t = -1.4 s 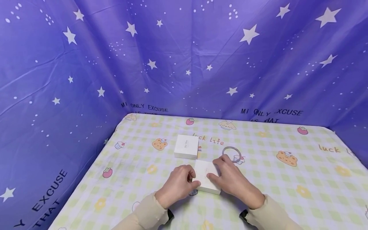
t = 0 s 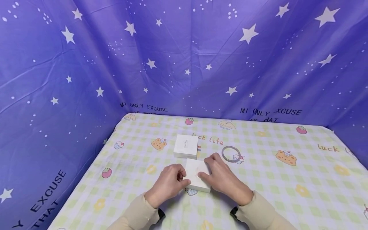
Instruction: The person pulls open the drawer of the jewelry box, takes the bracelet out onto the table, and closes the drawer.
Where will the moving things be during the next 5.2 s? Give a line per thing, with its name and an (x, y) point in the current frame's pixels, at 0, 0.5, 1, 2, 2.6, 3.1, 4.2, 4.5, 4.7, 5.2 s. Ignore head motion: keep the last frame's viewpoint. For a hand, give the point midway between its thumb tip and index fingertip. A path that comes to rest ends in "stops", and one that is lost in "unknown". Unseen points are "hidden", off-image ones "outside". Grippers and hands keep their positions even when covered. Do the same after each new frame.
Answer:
white jewelry box with sliding drawer: (197, 174) (193, 174) (191, 173) (185, 171) stops
left hand: (191, 181) (189, 180) (186, 179) (179, 176) (177, 175) stops
right hand: (207, 168) (204, 167) (201, 166) (195, 164) (192, 164) (201, 163) (204, 174) stops

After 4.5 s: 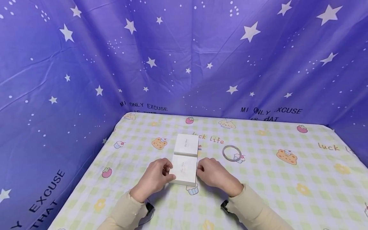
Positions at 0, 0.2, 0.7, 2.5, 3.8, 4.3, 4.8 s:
right hand: (205, 174) (205, 174) (206, 174) (210, 175) (213, 175) stops

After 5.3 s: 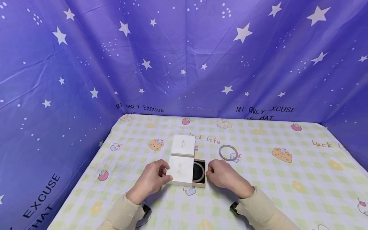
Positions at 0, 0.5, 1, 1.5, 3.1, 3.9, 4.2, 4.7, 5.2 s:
gray bangle bracelet: (197, 172) (197, 172) (197, 172) (197, 172) (197, 172) (197, 172) (197, 172) (204, 174) (206, 174)
right hand: (214, 175) (217, 175) (219, 176) (222, 176) (225, 177) (218, 168) (213, 170) (208, 171) (205, 170)

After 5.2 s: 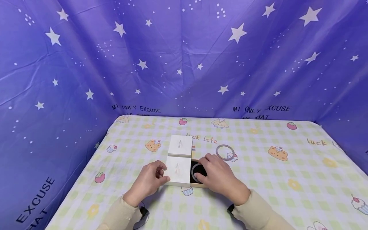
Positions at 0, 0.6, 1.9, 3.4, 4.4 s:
gray bangle bracelet: (201, 173) (201, 173) (201, 171) (204, 168) (212, 168)
right hand: (202, 170) (202, 172) (201, 173) (205, 168) (213, 168)

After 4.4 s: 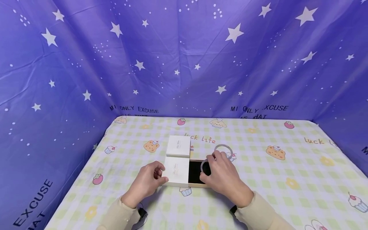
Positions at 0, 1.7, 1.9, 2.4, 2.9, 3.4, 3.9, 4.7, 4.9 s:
gray bangle bracelet: (210, 168) (226, 170) (227, 170) (228, 173) stops
right hand: (211, 168) (225, 169) (226, 169) (229, 170) (227, 172) (226, 173) stops

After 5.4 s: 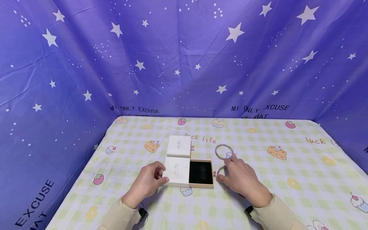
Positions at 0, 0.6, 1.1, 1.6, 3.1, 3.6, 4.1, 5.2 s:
right hand: (226, 171) (224, 173) (221, 176) (220, 176) (218, 177) (215, 176) (212, 175) (209, 176)

